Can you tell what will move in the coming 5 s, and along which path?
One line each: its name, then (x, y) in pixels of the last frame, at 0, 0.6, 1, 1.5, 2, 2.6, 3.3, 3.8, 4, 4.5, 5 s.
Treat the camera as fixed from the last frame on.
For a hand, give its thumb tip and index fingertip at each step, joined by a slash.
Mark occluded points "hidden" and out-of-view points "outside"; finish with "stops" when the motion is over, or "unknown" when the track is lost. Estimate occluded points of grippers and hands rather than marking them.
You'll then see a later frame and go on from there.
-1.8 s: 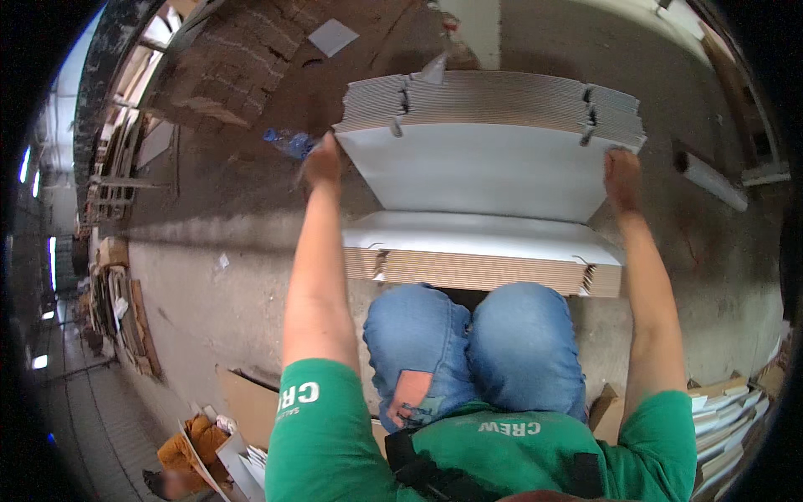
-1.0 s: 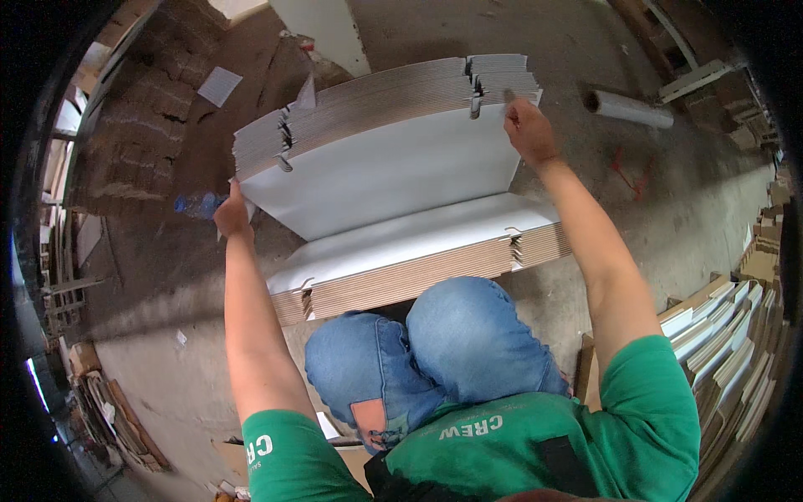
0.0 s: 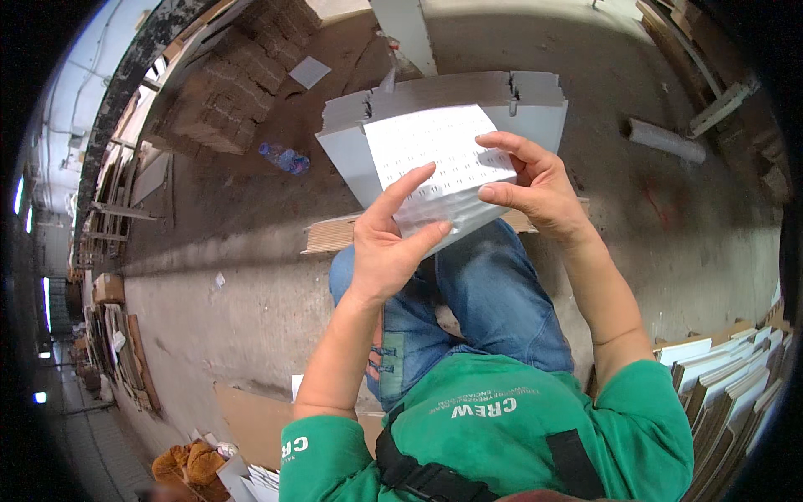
white sticker sheet: (439, 169) (479, 201) (467, 212) (451, 214) (448, 217) (447, 203) (420, 180) (306, 158) (280, 162) (300, 163) (316, 166)
white cardboard box blank: (514, 125) (514, 125) (514, 125) (514, 125) (514, 125) (514, 125) (514, 125) (514, 125) (514, 125) (420, 142) (451, 186)
left hand: (448, 228)/(428, 167) (464, 221)/(458, 195) (446, 205)/(444, 195) (398, 197)/(408, 190) (402, 198)/(410, 191) (422, 193)/(415, 164) (423, 156)/(432, 135) (300, 159)/(287, 140) (289, 172)/(286, 163) (326, 137)/(323, 151) (309, 156)/(307, 160)
right hand: (487, 195)/(478, 141) (503, 209)/(500, 184) (507, 193)/(501, 186) (503, 185)/(493, 180) (488, 195)/(477, 178) (457, 174)/(446, 145) (431, 161)/(413, 147) (547, 130)/(547, 132) (542, 126)/(542, 124) (558, 123)/(561, 121) (557, 115)/(558, 108)

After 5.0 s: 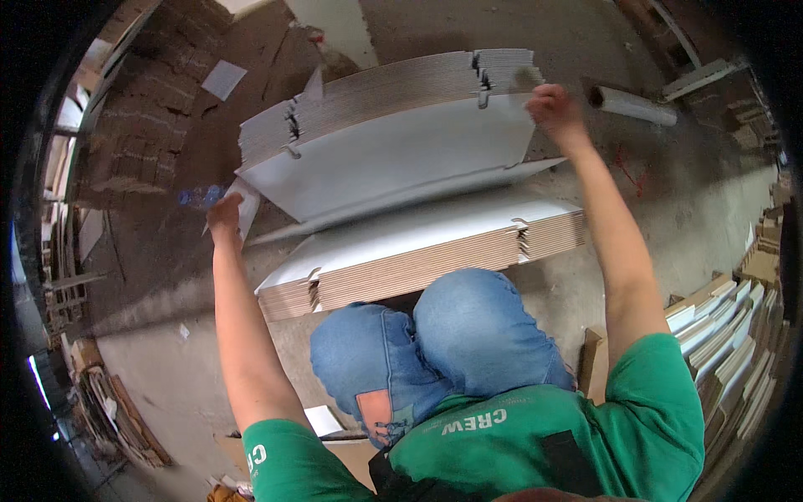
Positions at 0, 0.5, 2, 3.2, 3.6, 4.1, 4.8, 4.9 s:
white sticker sheet: (243, 205) (247, 202) (254, 211) (422, 267) (277, 184) (221, 205) (235, 196) (241, 196)
white cardboard box blank: hidden hidden hidden (427, 192) (427, 192) (372, 163) hidden hidden
left hand: (233, 197)/(233, 199) (240, 176)/(241, 185) (243, 174)/(245, 188) (419, 250)/(412, 215) (254, 189)/(255, 170) (215, 196)/(209, 208) (231, 200)/(228, 187) (222, 204)/(217, 192)
right hand: (529, 102)/(529, 93) (522, 105)/(522, 99) (524, 102)/(537, 102) (455, 240)/(446, 228) (494, 109)/(490, 109) (511, 111)/(519, 111) (543, 94)/(543, 86) (516, 97)/(518, 88)

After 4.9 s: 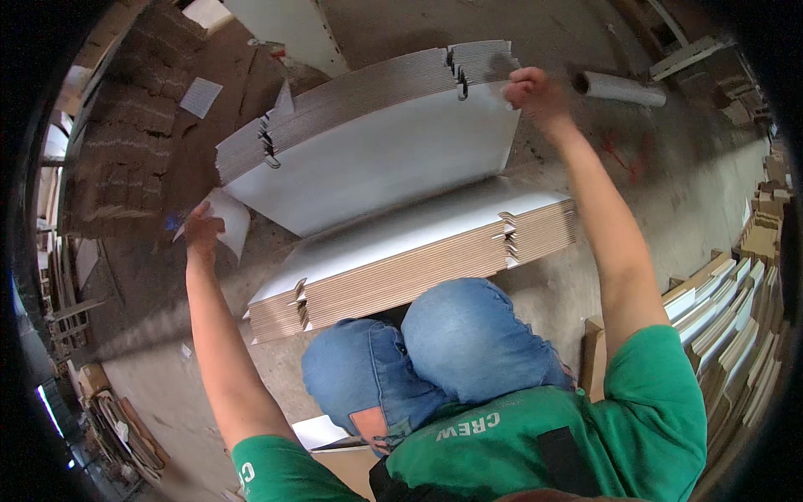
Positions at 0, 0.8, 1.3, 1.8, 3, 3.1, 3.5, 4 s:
white sticker sheet: (226, 216) (232, 223) (238, 222) (233, 228) (399, 284) stops
left hand: (208, 226)/(202, 214) (226, 211)/(219, 210) (222, 188)/(228, 195) (220, 194)/(222, 197) (402, 293)/(378, 260) (405, 289)/(382, 257) (393, 280)/(373, 250) (384, 272)/(364, 243)
right hand: (496, 89)/(497, 79) (500, 88)/(505, 81) (495, 94)/(500, 86) (488, 94)/(493, 84) (448, 262)/(438, 248) (450, 259)/(441, 247) (471, 226)/(457, 206) (460, 245)/(442, 231)

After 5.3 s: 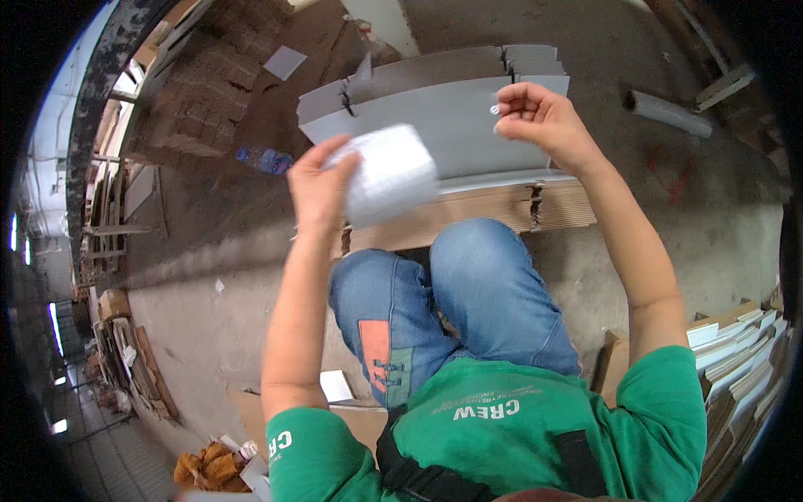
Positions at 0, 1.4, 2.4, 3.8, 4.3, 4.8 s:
white sticker sheet: (386, 173) (304, 166) (302, 163) (473, 172) (480, 203) (473, 219)
left hand: (349, 158)/(341, 139) (294, 137)/(295, 144) (294, 129)/(299, 141) (478, 212)/(458, 157) (465, 206)/(462, 177) (447, 196)/(448, 184)
right hand: (504, 124)/(499, 104) (546, 92)/(551, 82) (537, 90)/(542, 82) (514, 193)/(507, 150) (510, 195)/(507, 176) (527, 189)/(519, 188)

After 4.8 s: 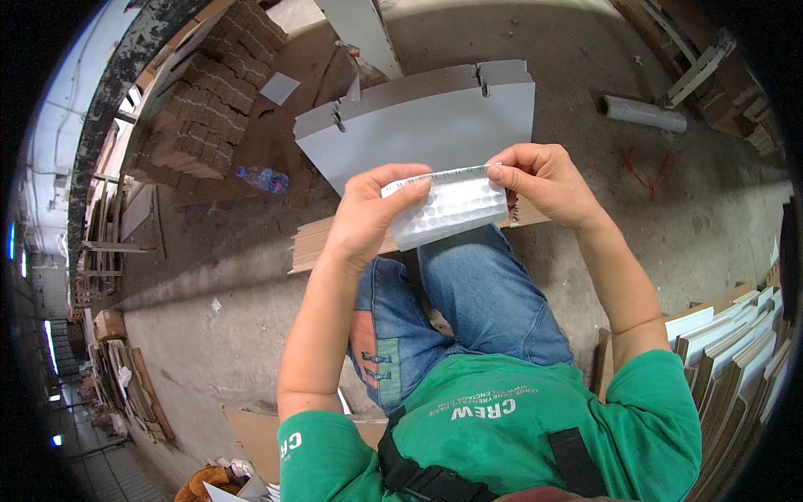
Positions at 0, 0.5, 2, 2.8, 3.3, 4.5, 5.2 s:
white sticker sheet: (449, 203) (447, 198) (270, 185) (278, 175) (280, 163) (295, 168) (281, 169)
white cardboard box blank: (420, 134) (420, 134) (420, 134) (408, 153) hidden hidden hidden
left hand: (425, 184)/(427, 176) (413, 187)/(417, 179) (267, 187)/(267, 175) (293, 166)/(292, 162) (292, 148)/(296, 159) (295, 144)/(294, 151) (292, 177)/(283, 169)
right hand: (493, 172)/(488, 175) (491, 162)/(489, 158) (521, 109)/(521, 105) (540, 88)/(544, 85) (522, 100)/(534, 97) (514, 97)/(516, 90) (501, 130)/(506, 132)

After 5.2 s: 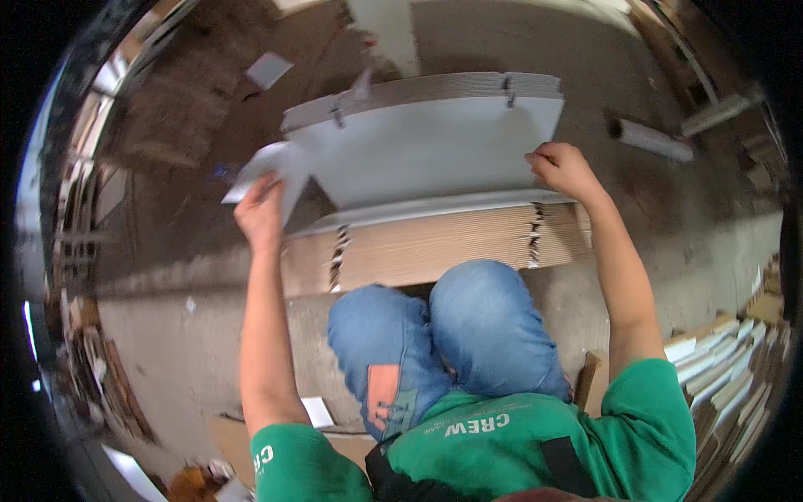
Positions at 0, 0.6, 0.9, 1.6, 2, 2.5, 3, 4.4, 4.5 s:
white sticker sheet: (271, 173) (379, 211) (432, 225) (263, 127) (282, 158) (269, 158) (282, 163) (268, 159) (274, 156)
white cardboard box blank: (429, 151) (429, 151) (429, 151) (429, 151) (445, 135) (418, 134) hidden hidden hidden
left hand: (284, 184)/(274, 173) (400, 221)/(393, 185) (422, 202)/(418, 172) (288, 165)/(297, 138) (291, 138)/(292, 152) (291, 145)/(285, 148) (285, 139)/(281, 149) (276, 138)/(275, 142) (276, 139)/(276, 141)
right hand: (533, 159)/(535, 161) (424, 201)/(407, 190) (450, 196)/(427, 186) (537, 117)/(526, 116) (538, 121)/(542, 119) (561, 111)/(557, 109) (532, 116)/(543, 113) (545, 107)/(551, 102) (548, 108)/(553, 102)

